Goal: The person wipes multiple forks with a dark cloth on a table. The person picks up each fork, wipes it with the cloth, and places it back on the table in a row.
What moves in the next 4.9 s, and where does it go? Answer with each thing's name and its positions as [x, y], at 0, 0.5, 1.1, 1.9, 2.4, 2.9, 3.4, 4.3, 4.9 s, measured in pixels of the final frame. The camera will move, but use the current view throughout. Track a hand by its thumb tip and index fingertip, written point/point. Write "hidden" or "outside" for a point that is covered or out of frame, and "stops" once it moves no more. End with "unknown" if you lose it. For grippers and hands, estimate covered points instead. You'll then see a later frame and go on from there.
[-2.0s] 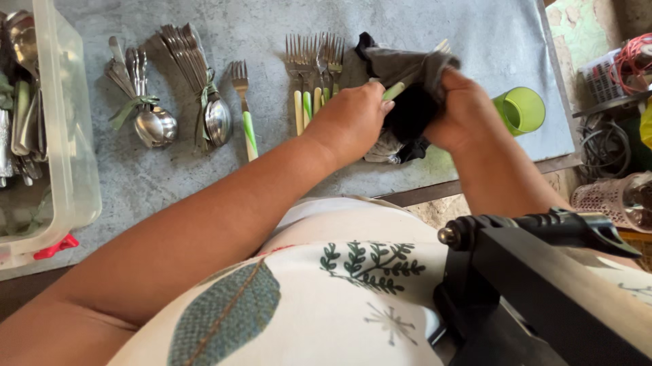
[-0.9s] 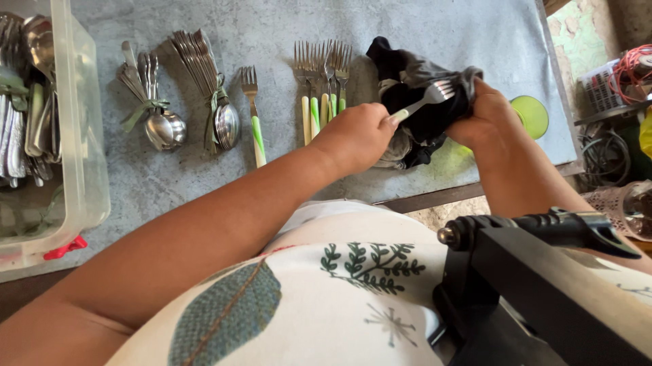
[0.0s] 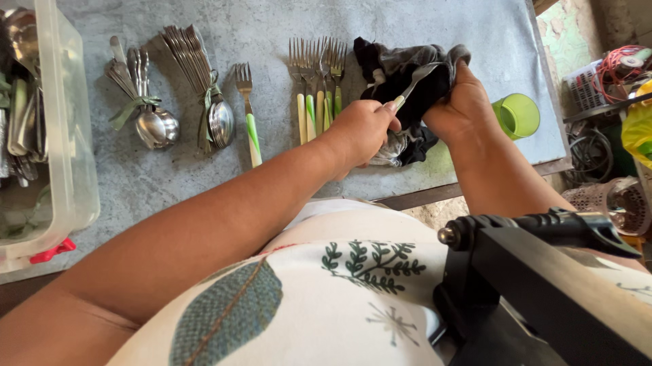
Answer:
fork with green and white handle: [399, 101] [403, 100] [396, 104] [363, 104] [321, 93] [318, 91] [326, 97] [283, 82] [263, 72]
dark black and grey cloth: [410, 97] [406, 94] [419, 101] [352, 114] [335, 136] [326, 139] [327, 141] [321, 147] [317, 146]
left hand: [391, 105]/[395, 131] [395, 99]/[402, 131] [395, 111]/[392, 141] [359, 106]/[361, 143] [311, 107]/[331, 128] [311, 103]/[326, 124] [316, 96]/[305, 112] [263, 30]/[263, 45] [243, 27]/[248, 45]
right hand: [460, 51]/[438, 47] [451, 49]/[433, 52] [485, 47]/[449, 40] [381, 62]/[348, 72] [334, 82]/[319, 98] [331, 80]/[315, 93] [326, 82]/[320, 83] [297, 120]/[291, 122] [304, 134]/[296, 131]

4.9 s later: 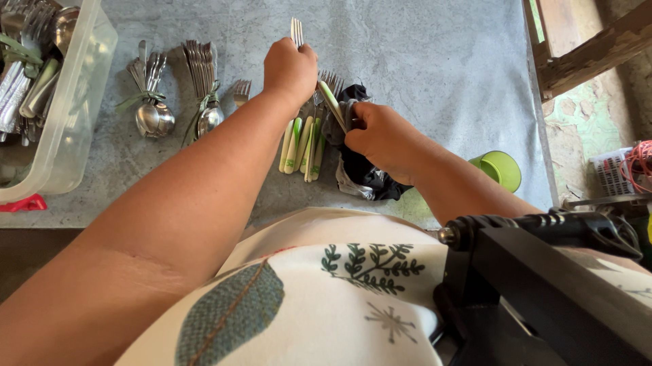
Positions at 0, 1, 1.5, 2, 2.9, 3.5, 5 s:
fork with green and white handle: [320, 83] [358, 108] [363, 118] [360, 122] [363, 124] [325, 37] [389, 121]
dark black and grey cloth: [359, 153] [369, 154] [359, 157] [360, 159] [358, 157] [389, 117] [401, 129]
left hand: [307, 46]/[307, 61] [366, 66]/[367, 78] [371, 77]/[369, 86] [371, 78]/[364, 85] [366, 80]/[358, 90] [297, 12]/[306, 27] [382, 124]/[374, 128]
right hand: [350, 140]/[342, 137] [358, 106]/[359, 114] [365, 117]/[357, 119] [360, 118]/[348, 119] [369, 111]/[355, 109] [437, 84]/[429, 62] [429, 95]/[421, 94]

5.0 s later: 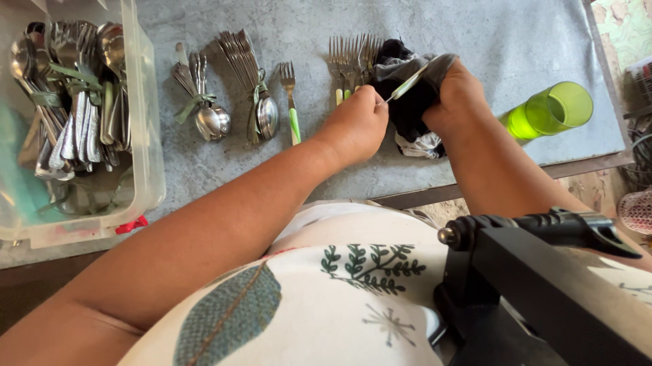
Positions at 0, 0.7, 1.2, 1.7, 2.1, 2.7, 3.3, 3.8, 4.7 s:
fork with green and white handle: [393, 97] [384, 76] [375, 81] [386, 100] [394, 103] [401, 74] [405, 112] [405, 109] [404, 103]
dark black and grey cloth: [411, 100] [400, 96] [388, 107] [409, 104] [416, 99] [402, 100] [419, 101] stops
left hand: [385, 102]/[378, 106] [381, 97]/[374, 97] [371, 95]/[365, 101] [385, 109]/[377, 114] [388, 118]/[382, 122] [389, 105]/[380, 90] [399, 125]/[392, 117] [395, 122]/[390, 116] [399, 119]/[391, 110]
right hand: [439, 55]/[429, 56] [397, 82]/[388, 73] [385, 78]/[378, 72] [440, 43]/[429, 40] [458, 37]/[434, 35] [401, 79]/[408, 56] [447, 63]/[439, 52] [459, 50]/[427, 52] [462, 37]/[431, 35]

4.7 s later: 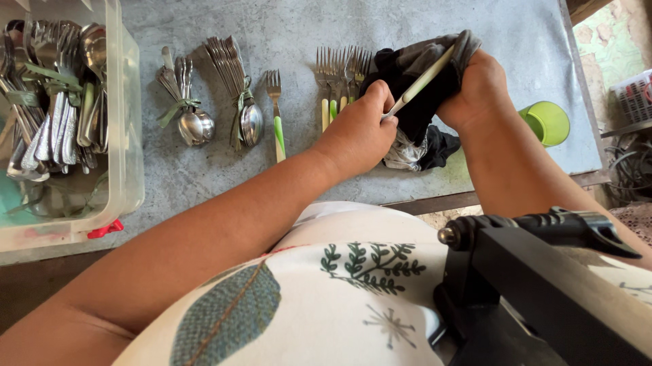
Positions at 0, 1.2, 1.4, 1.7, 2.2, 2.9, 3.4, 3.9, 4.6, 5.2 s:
fork with green and white handle: [399, 104] [381, 91] [383, 84] [387, 85] [398, 88] [411, 113] [413, 99] [417, 91] [417, 126] [404, 100]
dark black and grey cloth: [418, 100] [391, 97] [394, 107] [393, 103] [394, 98] [412, 102] [473, 70] [434, 102] [417, 102] [389, 91]
left hand: [394, 119]/[387, 110] [376, 114]/[365, 102] [375, 107]/[367, 92] [375, 114]/[369, 93] [381, 127]/[377, 105] [389, 137]/[391, 122] [401, 119]/[399, 108] [411, 117]/[405, 101] [415, 135]/[409, 125] [403, 127]/[389, 118]
right hand: [456, 43]/[426, 39] [386, 101]/[394, 94] [391, 85]/[384, 80] [391, 92]/[387, 82] [402, 80]/[398, 82] [457, 66]/[449, 70] [571, 41]/[555, 11] [445, 84]/[420, 77] [461, 69]/[442, 71] [406, 105]/[392, 98]

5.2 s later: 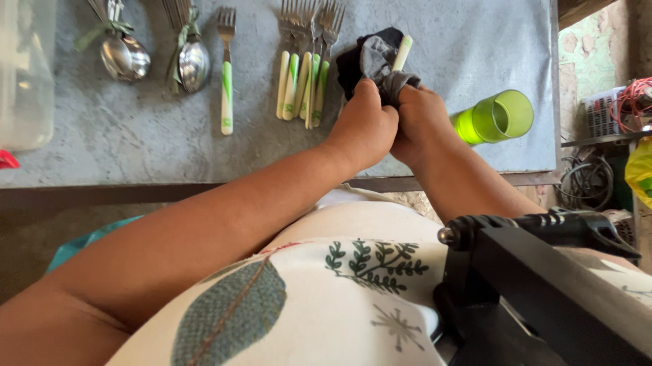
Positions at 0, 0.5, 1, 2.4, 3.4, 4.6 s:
fork with green and white handle: [391, 81] [390, 80] [374, 97] [375, 91] [380, 79] [406, 82]
dark black and grey cloth: [377, 69] [369, 67] [365, 76] [377, 82] [375, 79] [384, 72]
left hand: [386, 110]/[373, 98] [386, 116]/[372, 101] [375, 113]/[363, 107] [368, 113]/[360, 98] [374, 98]/[373, 101] [399, 98]/[398, 131]
right hand: [392, 87]/[379, 77] [392, 85]/[380, 80] [388, 65]/[372, 62] [409, 25]/[401, 26] [406, 54]/[379, 47] [448, 29]/[424, 24]

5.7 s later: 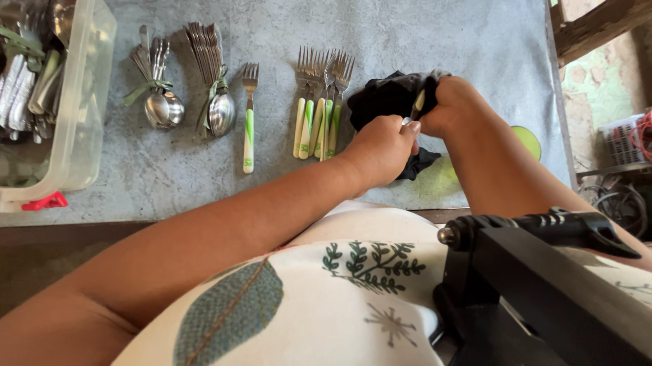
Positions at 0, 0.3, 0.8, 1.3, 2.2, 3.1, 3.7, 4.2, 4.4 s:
fork with green and white handle: [416, 111] [428, 113] [406, 84] [417, 79] [415, 96] [412, 70] [419, 75] [455, 72] [468, 69]
dark black and grey cloth: [391, 104] [402, 101] [401, 112] [397, 101] [393, 94] [400, 105] [407, 106] [429, 77] [438, 74]
left hand: [416, 123]/[411, 152] [426, 131]/[415, 157] [408, 107]/[401, 129] [411, 116]/[399, 125] [417, 119]/[405, 139] [404, 77]/[401, 100] [414, 70]/[419, 92] [448, 83]/[445, 107] [461, 80]/[456, 108]
right hand: [426, 79]/[410, 74] [455, 65]/[445, 57] [412, 73]/[393, 80] [428, 64]/[421, 73] [441, 52]/[423, 45] [427, 46]/[412, 46] [425, 44]/[408, 52] [484, 40]/[471, 36] [498, 37]/[486, 34]

